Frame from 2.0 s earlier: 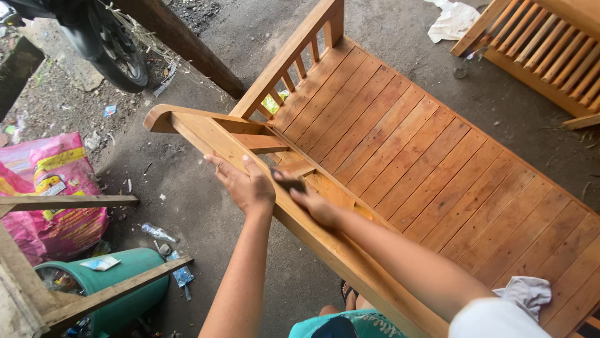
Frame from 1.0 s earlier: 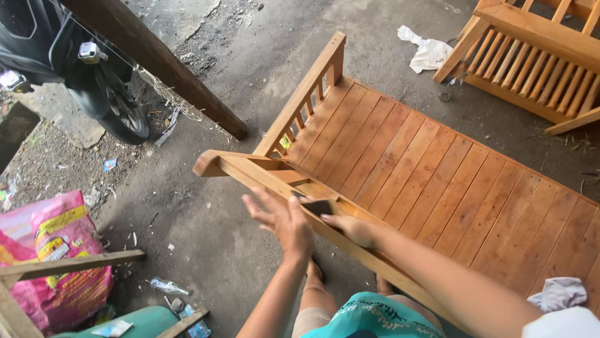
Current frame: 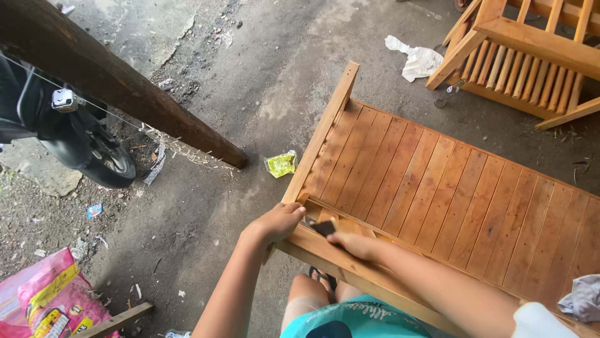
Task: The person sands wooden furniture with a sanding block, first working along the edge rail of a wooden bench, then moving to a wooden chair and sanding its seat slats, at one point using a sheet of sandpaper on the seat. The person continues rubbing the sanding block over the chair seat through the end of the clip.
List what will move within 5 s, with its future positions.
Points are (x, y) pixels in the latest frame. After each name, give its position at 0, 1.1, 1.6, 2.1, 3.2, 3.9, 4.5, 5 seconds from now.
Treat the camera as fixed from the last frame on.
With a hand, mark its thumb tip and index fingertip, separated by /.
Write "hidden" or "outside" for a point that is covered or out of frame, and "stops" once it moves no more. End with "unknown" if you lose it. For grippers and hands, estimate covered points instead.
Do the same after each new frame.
folded black sandpaper: (323, 228) (339, 196) (360, 205) (351, 271) (342, 269) (342, 258) (328, 264) (330, 268)
left hand: (302, 208)/(300, 203) (340, 167)/(353, 183) (371, 186)/(373, 196) (348, 285)/(365, 276) (346, 276)/(360, 274) (345, 271)/(353, 269) (331, 275)/(339, 288) (337, 282)/(357, 279)
right hand: (326, 237)/(321, 251) (373, 194)/(373, 183) (386, 224)/(391, 220) (357, 274)/(379, 275) (354, 289)/(364, 280) (354, 285)/(361, 277) (354, 283)/(361, 278) (352, 287)/(360, 283)

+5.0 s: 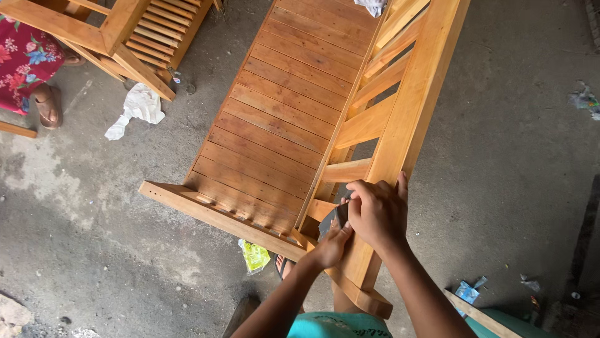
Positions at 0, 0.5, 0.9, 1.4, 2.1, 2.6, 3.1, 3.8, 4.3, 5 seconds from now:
folded black sandpaper: (341, 215) (341, 199) (320, 190) (308, 152) (249, 129) (205, 88) (222, 71) (340, 28) (344, 33) (344, 44)
left hand: (353, 209)/(349, 188) (356, 200)/(372, 200) (305, 168)/(331, 174) (304, 145)/(307, 132) (257, 101)/(268, 94) (225, 74)/(226, 60) (240, 57)/(250, 46) outside (316, 9)/outside (363, 15)/(382, 9)
right hand: (357, 196)/(353, 189) (355, 190)/(354, 184) (352, 185)/(351, 172) (341, 151)/(346, 140) (281, 120)/(270, 104) (216, 72)/(214, 70) (217, 63)/(230, 62) (336, 23)/(347, 25) (329, 36)/(345, 19) (325, 44)/(342, 31)

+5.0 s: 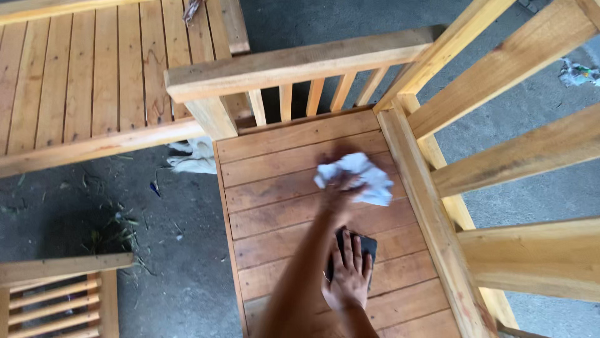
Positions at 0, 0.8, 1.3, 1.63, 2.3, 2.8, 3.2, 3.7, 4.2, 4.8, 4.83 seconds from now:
folded black sandpaper: (352, 256) (350, 249) (351, 255) (345, 250) (344, 237) (292, 246) (258, 148) (293, 183) (329, 209) (315, 190) (315, 190)
crumpled white rag: (356, 178) (355, 175) (328, 124) (246, 158) outside outside outside hidden hidden hidden hidden
left hand: (350, 201)/(371, 180) (367, 198)/(371, 179) (349, 136)/(351, 117) (259, 168)/(265, 149) outside (228, 226)/(207, 208) (241, 213)/(227, 209) stops
right hand: (324, 271)/(335, 236) (321, 267)/(331, 231) (326, 260)/(334, 227) (322, 268)/(331, 227) (317, 244)/(328, 209) (268, 262)/(265, 229) (231, 161)/(228, 135) (292, 236)/(283, 210) (354, 181)/(348, 182) (293, 222)/(297, 179) (293, 222)/(297, 179)

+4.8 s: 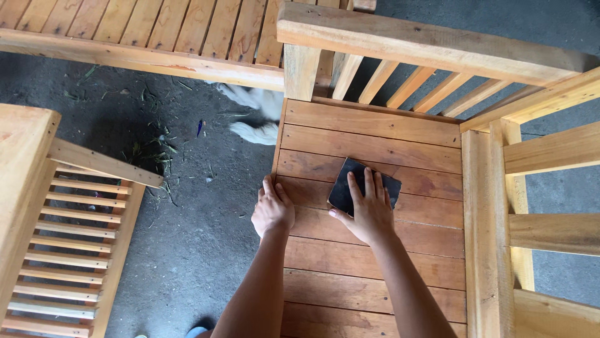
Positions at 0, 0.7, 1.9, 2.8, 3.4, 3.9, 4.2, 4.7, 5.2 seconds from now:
folded black sandpaper: (364, 190) (379, 194) (362, 171) (354, 177) (346, 182) (348, 181) (349, 180) (349, 181) (296, 194)
left hand: (278, 184)/(267, 175) (278, 184)/(267, 176) (278, 183)/(268, 177) (278, 182)/(268, 175) (279, 179)/(267, 174) (280, 179)/(270, 175) (280, 177)/(269, 172) (286, 184)/(249, 161) (294, 167)/(301, 157)
right hand: (329, 212)/(350, 172) (355, 206)/(359, 178) (344, 202)/(347, 179) (329, 182)/(338, 155) (326, 197)/(328, 167) (324, 196)/(331, 165) (324, 193)/(330, 163) (320, 179)/(329, 149) (303, 163)/(297, 156)

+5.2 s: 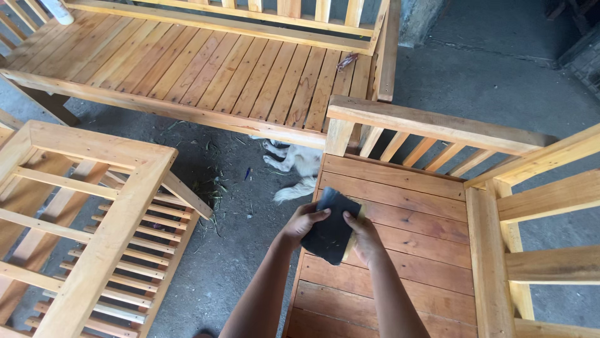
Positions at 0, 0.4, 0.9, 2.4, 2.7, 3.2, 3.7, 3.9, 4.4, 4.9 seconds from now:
folded black sandpaper: (332, 226) (303, 213) (313, 177) (315, 176) (316, 194) (326, 170) (323, 184) (326, 168) (309, 227) (318, 193)
left hand: (333, 204)/(337, 199) (311, 214)/(297, 200) (333, 179)/(321, 160) (330, 176)/(325, 159) (318, 201)/(309, 183) (330, 173)/(324, 154) (327, 187)/(319, 168) (330, 172)/(324, 152) (313, 238)/(308, 216) (324, 201)/(317, 181)
right hand: (340, 202)/(334, 198) (331, 217)/(345, 197) (334, 228)/(346, 208) (332, 230)/(345, 209) (331, 229)/(344, 210) (331, 231)/(345, 211) (331, 232)/(344, 212) (332, 230)/(345, 210) (331, 227)/(342, 208) (335, 226)/(343, 208)

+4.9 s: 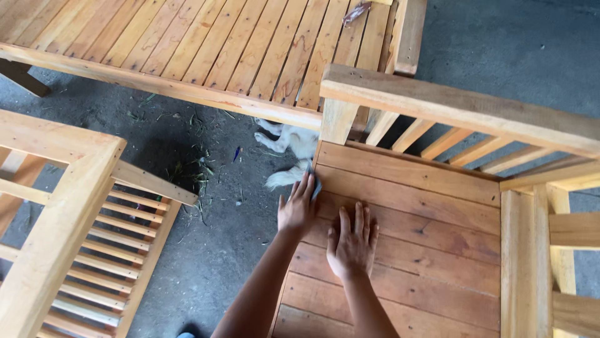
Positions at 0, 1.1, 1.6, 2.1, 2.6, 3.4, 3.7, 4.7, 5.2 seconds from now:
folded black sandpaper: (313, 186) (294, 246) (316, 174) (309, 195) (311, 189) (317, 165) (320, 157) (325, 269) (370, 304)
left hand: (319, 197)/(312, 171) (298, 252)/(295, 226) (319, 180)/(314, 159) (312, 198)/(308, 177) (316, 190)/(311, 169) (322, 169)/(315, 149) (326, 161)/(318, 141) (299, 248)/(312, 253) (350, 264)/(345, 279)
right hand: (331, 228)/(343, 206) (330, 228)/(343, 206) (330, 228)/(343, 205) (330, 228)/(343, 205) (328, 228)/(343, 204) (327, 229)/(342, 205) (328, 229)/(342, 205) (393, 281)/(370, 247) outside/(397, 294)

